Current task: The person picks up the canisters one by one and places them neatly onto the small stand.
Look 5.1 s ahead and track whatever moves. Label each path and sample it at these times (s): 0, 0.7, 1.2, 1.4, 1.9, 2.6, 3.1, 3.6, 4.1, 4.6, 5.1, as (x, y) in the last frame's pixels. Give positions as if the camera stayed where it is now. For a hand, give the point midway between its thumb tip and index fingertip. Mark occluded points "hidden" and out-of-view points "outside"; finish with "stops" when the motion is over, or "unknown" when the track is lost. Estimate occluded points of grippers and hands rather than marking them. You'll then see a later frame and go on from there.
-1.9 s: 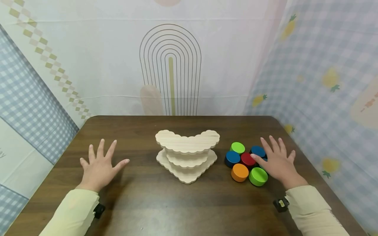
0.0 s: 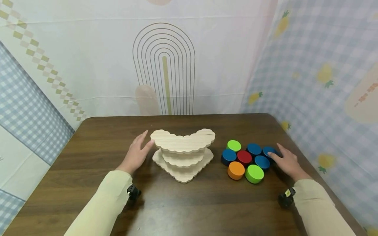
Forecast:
blue round canister: (269, 153) (269, 153) (270, 154) (270, 154) (274, 150) (263, 143) (248, 138) (228, 136) (206, 135) (190, 132) (176, 131)
right hand: (274, 148) (272, 154) (271, 154) (272, 154) (276, 151) (265, 144) (250, 140) (230, 137) (209, 136) (191, 134) (177, 134)

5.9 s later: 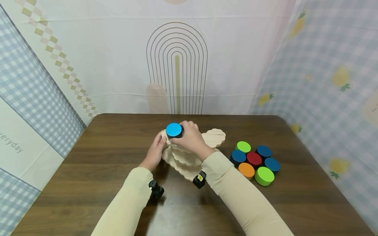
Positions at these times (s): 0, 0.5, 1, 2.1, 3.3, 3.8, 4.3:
right hand: (176, 133) (175, 134) (182, 132) (229, 141) (273, 152) (277, 160) (276, 166)

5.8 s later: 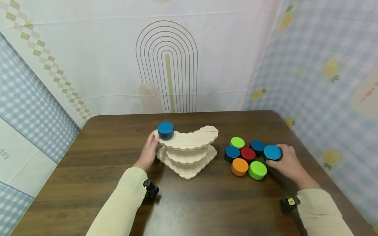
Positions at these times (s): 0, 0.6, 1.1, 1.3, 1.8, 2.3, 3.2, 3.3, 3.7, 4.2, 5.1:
blue round canister: (272, 154) (258, 146) (241, 143) (235, 142) (217, 139) (200, 136) (184, 136) stops
right hand: (273, 155) (259, 146) (242, 143) (235, 141) (218, 140) (200, 137) (185, 137) (184, 137) (184, 135) (196, 138) (236, 152)

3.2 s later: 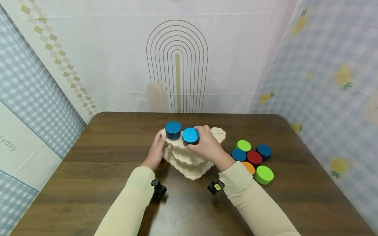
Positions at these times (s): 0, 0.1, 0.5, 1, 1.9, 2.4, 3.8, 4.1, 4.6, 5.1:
lime green round canister: (264, 175) (264, 175) (264, 175) (264, 175) (264, 175) (264, 175) (265, 174) (267, 173) (265, 167) (250, 158)
right hand: (192, 137) (191, 137) (191, 136) (203, 139) (242, 155) (255, 163) (263, 174) (265, 173) (263, 167) (248, 156)

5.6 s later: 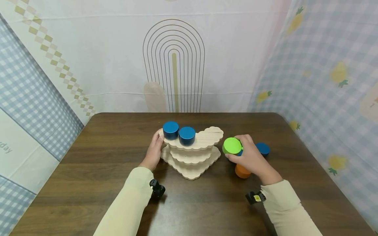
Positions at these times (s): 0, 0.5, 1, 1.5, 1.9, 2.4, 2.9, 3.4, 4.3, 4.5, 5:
lime green round canister: (232, 147) (221, 140) (211, 137) (206, 135) stops
right hand: (231, 147) (220, 140) (209, 137) (205, 136) (204, 135) (205, 136) (205, 133) (212, 138) (230, 147) (236, 147) (250, 146)

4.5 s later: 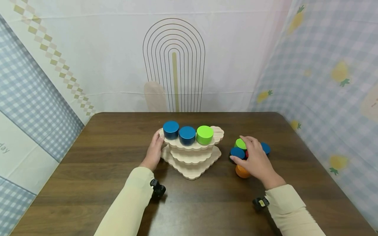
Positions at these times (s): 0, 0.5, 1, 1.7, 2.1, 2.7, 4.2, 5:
blue round canister: (266, 149) (266, 149) (266, 149) (266, 149) (266, 149) (265, 149) (267, 142) (251, 138)
right hand: (237, 146) (251, 146) (260, 147) (267, 147) (266, 147) (264, 149) (264, 142) (249, 139)

